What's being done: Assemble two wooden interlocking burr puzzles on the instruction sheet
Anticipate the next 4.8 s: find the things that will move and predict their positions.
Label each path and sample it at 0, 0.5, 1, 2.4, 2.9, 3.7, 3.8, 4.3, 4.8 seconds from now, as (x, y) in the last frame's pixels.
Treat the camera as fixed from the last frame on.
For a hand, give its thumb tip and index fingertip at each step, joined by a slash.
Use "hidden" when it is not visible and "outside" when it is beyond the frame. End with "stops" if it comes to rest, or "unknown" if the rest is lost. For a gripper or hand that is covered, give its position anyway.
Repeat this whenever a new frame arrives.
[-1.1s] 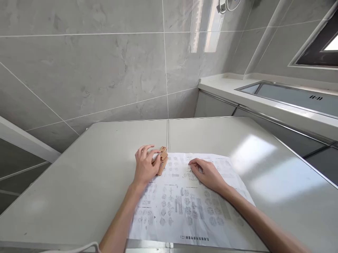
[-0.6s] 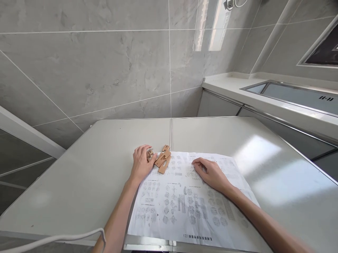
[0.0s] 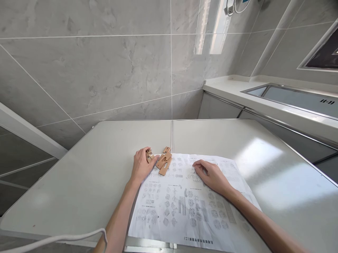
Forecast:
light notched wooden bar: (149, 154) (146, 153) (180, 167) (188, 160) stops
light notched wooden bar: hidden hidden (183, 177) (199, 179) (199, 171) (203, 162) (204, 163) (207, 165) (203, 157)
light notched wooden bar: hidden hidden (177, 176) (193, 179) stops
left hand: (157, 155)/(152, 149) (156, 155)/(145, 148) (191, 190)/(185, 159) (196, 173)/(188, 155) (193, 169)/(186, 154) (194, 169)/(187, 155) stops
right hand: (196, 167)/(194, 169) (196, 167)/(193, 169) (196, 166)/(193, 168) (197, 174)/(195, 172) (199, 165)/(196, 164) (202, 156)/(199, 158) (203, 155)/(200, 159) (205, 154)/(209, 165) (206, 153)/(203, 159)

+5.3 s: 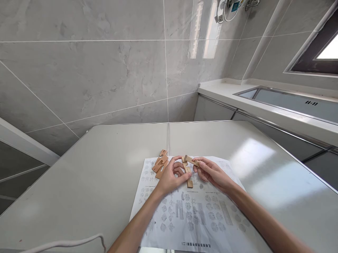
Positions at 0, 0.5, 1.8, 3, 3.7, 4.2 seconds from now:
light notched wooden bar: (186, 167) (188, 163) (182, 160) (183, 161) (185, 163) (190, 166)
light notched wooden bar: (192, 161) (188, 169) (181, 157) (182, 159) (184, 160) (189, 163)
light notched wooden bar: (190, 183) (190, 183) (190, 179) (190, 168) (195, 168) (197, 171)
left hand: (192, 173)/(185, 159) (194, 178)/(188, 161) (187, 166)/(180, 154) (188, 168)/(180, 155) (191, 171)/(183, 156) (195, 177)/(188, 160)
right hand: (199, 161)/(192, 163) (196, 166)/(195, 172) (189, 185)/(192, 172) (190, 172)/(191, 171) (199, 168)/(192, 161) (198, 167)/(188, 169)

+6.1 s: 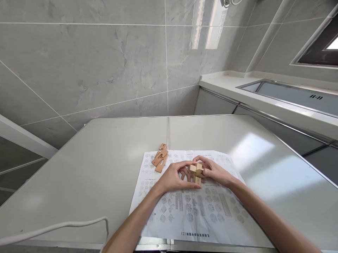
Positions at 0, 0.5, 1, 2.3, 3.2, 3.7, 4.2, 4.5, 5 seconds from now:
light notched wooden bar: (198, 176) (191, 164) (193, 165) (214, 146) (220, 149) stops
light notched wooden bar: (194, 169) (188, 159) (189, 163) (214, 145) (221, 149) stops
light notched wooden bar: (200, 173) (193, 160) (194, 163) (214, 147) (220, 150) stops
flat brown notched wooden piece: (163, 148) (163, 148) (163, 148) (163, 148) (163, 148) (163, 148) (164, 148) (163, 148) (184, 160)
flat brown slotted wooden piece: (158, 158) (158, 158) (158, 158) (158, 158) (158, 158) (158, 158) (165, 155) (164, 155) (181, 164)
flat brown notched wooden piece: (162, 164) (162, 164) (162, 164) (162, 164) (162, 164) (162, 164) (170, 166) (174, 168) (180, 170)
left hand: (202, 191)/(199, 164) (196, 172)/(190, 154) (197, 177)/(193, 156) (195, 170)/(192, 157) (195, 171)/(194, 160) (193, 169)/(194, 163) (169, 157)/(165, 147) (167, 155)/(161, 147) (185, 169)/(182, 157)
right hand: (201, 171)/(194, 167) (194, 162)/(198, 170) (196, 162)/(203, 178) (213, 147)/(214, 152) (219, 148)/(219, 150) (199, 155)/(203, 161) (196, 158)/(200, 164) stops

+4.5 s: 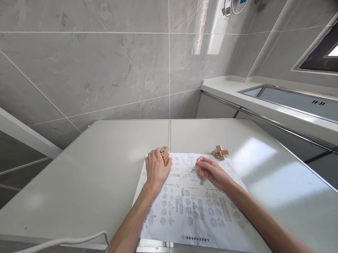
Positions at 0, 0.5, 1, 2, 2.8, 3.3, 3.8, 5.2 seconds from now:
flat brown notched wooden piece: (165, 150) (185, 162) (182, 166) (183, 166) (185, 166) (183, 166) (178, 153) (187, 158)
flat brown slotted wooden piece: (166, 157) (182, 167) (181, 171) (182, 172) (182, 174) (184, 175) (180, 176) (195, 154)
flat brown notched wooden piece: (174, 170) (181, 172) (179, 177) (179, 177) (182, 184) stops
left hand: (168, 158)/(163, 150) (186, 172)/(183, 160) (171, 156)/(174, 163) (174, 158)/(174, 168) (180, 163)/(178, 166) (185, 168)/(178, 168) (176, 155)/(175, 162) (184, 160)/(184, 167)
right hand: (197, 161)/(200, 167) (197, 162)/(199, 167) (190, 172)/(188, 167) (189, 174)/(186, 169) (190, 184)/(186, 178) (188, 180)/(183, 173) (188, 178)/(185, 173) (197, 161)/(198, 162)

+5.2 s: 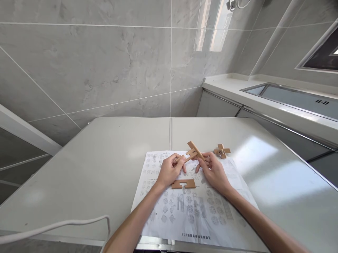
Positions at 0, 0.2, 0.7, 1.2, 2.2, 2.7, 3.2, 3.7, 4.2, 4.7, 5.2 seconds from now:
flat brown notched wooden piece: (189, 155) (188, 156) (188, 156) (190, 155) (190, 154) (191, 155) (192, 154) (192, 154) (191, 154) (185, 148) (185, 150)
flat brown slotted wooden piece: (196, 151) (197, 151) (196, 153) (194, 153) (194, 151) (195, 153) (189, 157) (189, 158) (189, 158) (184, 150) (184, 151)
left hand: (186, 157)/(185, 165) (186, 156)/(184, 165) (186, 156)/(184, 164) (189, 158)/(190, 164) (188, 157)/(191, 165) (188, 157)/(191, 165) (189, 157)/(190, 167) (188, 156)/(191, 168) (187, 157)/(190, 169) (184, 152)/(188, 157) (183, 154)/(186, 157)
right hand: (199, 159)/(199, 159) (199, 160)/(198, 159) (199, 163)/(198, 160) (199, 162)/(199, 161) (199, 161)/(198, 161) (197, 162)/(197, 163) (193, 166)/(191, 164) (195, 166)/(193, 164) (195, 167)/(191, 163) (187, 177)/(189, 175) (185, 184)/(192, 185)

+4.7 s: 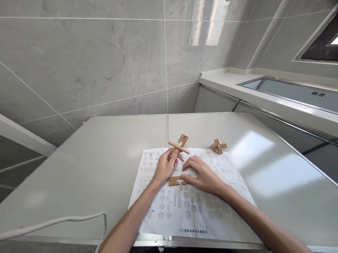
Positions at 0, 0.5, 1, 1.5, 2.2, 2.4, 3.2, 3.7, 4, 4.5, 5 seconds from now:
flat brown notched wooden piece: (180, 145) (181, 147) (180, 150) (183, 154) (184, 153) (184, 154) (184, 153) (186, 152) (187, 150) (203, 145) (203, 143)
flat brown slotted wooden piece: (179, 148) (179, 149) (180, 150) (182, 155) (182, 155) (183, 155) (185, 153) (187, 150) (188, 149) (202, 143) (202, 142)
flat brown notched wooden piece: (180, 181) (181, 179) (192, 152) (189, 149) (186, 151) (185, 152) (185, 153) (186, 152) (187, 150) (203, 146) (204, 144)
left hand: (179, 149)/(183, 154) (178, 151)/(181, 155) (177, 154)/(179, 153) (183, 158)/(181, 158) (182, 158)/(181, 158) (182, 158)/(180, 160) (182, 159)/(181, 150) (183, 161)/(181, 163) (182, 159)/(181, 160) stops
right hand: (183, 174)/(185, 172) (181, 181)/(188, 181) (198, 155)/(196, 163) (195, 154)/(187, 159) (191, 157)/(186, 162) (190, 157)/(187, 163) (187, 156)/(185, 164) (192, 153)/(188, 159) (194, 151)/(189, 157) (206, 147)/(206, 146) (206, 145)/(207, 145)

